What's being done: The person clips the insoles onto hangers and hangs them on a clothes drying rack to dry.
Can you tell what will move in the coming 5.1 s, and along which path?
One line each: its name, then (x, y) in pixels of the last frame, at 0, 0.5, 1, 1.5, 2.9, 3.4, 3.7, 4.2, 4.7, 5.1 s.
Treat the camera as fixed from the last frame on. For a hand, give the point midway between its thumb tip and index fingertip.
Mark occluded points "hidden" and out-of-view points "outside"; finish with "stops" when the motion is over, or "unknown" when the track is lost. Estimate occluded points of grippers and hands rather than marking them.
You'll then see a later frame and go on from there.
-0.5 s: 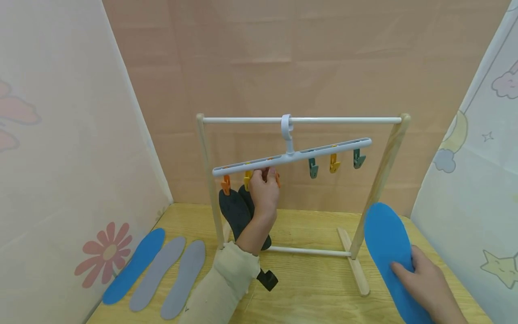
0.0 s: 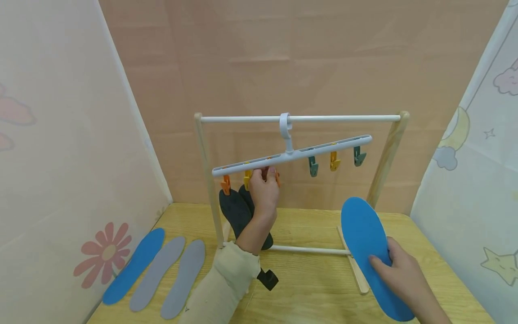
blue insole: (374, 257) (364, 254) (349, 249) (338, 243) (314, 239) (309, 236) (306, 235) (303, 233) (299, 230) (298, 228)
right hand: (380, 252) (370, 249) (355, 245) (343, 240) (318, 236) (314, 235) (310, 233) (307, 231) (303, 228) (300, 225)

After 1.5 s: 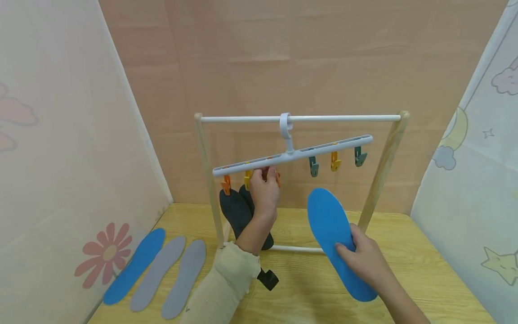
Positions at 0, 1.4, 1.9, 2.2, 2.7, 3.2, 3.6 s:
blue insole: (338, 243) (315, 238) (310, 236) (306, 235) (303, 233) (300, 230) (298, 228)
right hand: (343, 239) (319, 236) (314, 235) (311, 233) (307, 231) (303, 228) (301, 225)

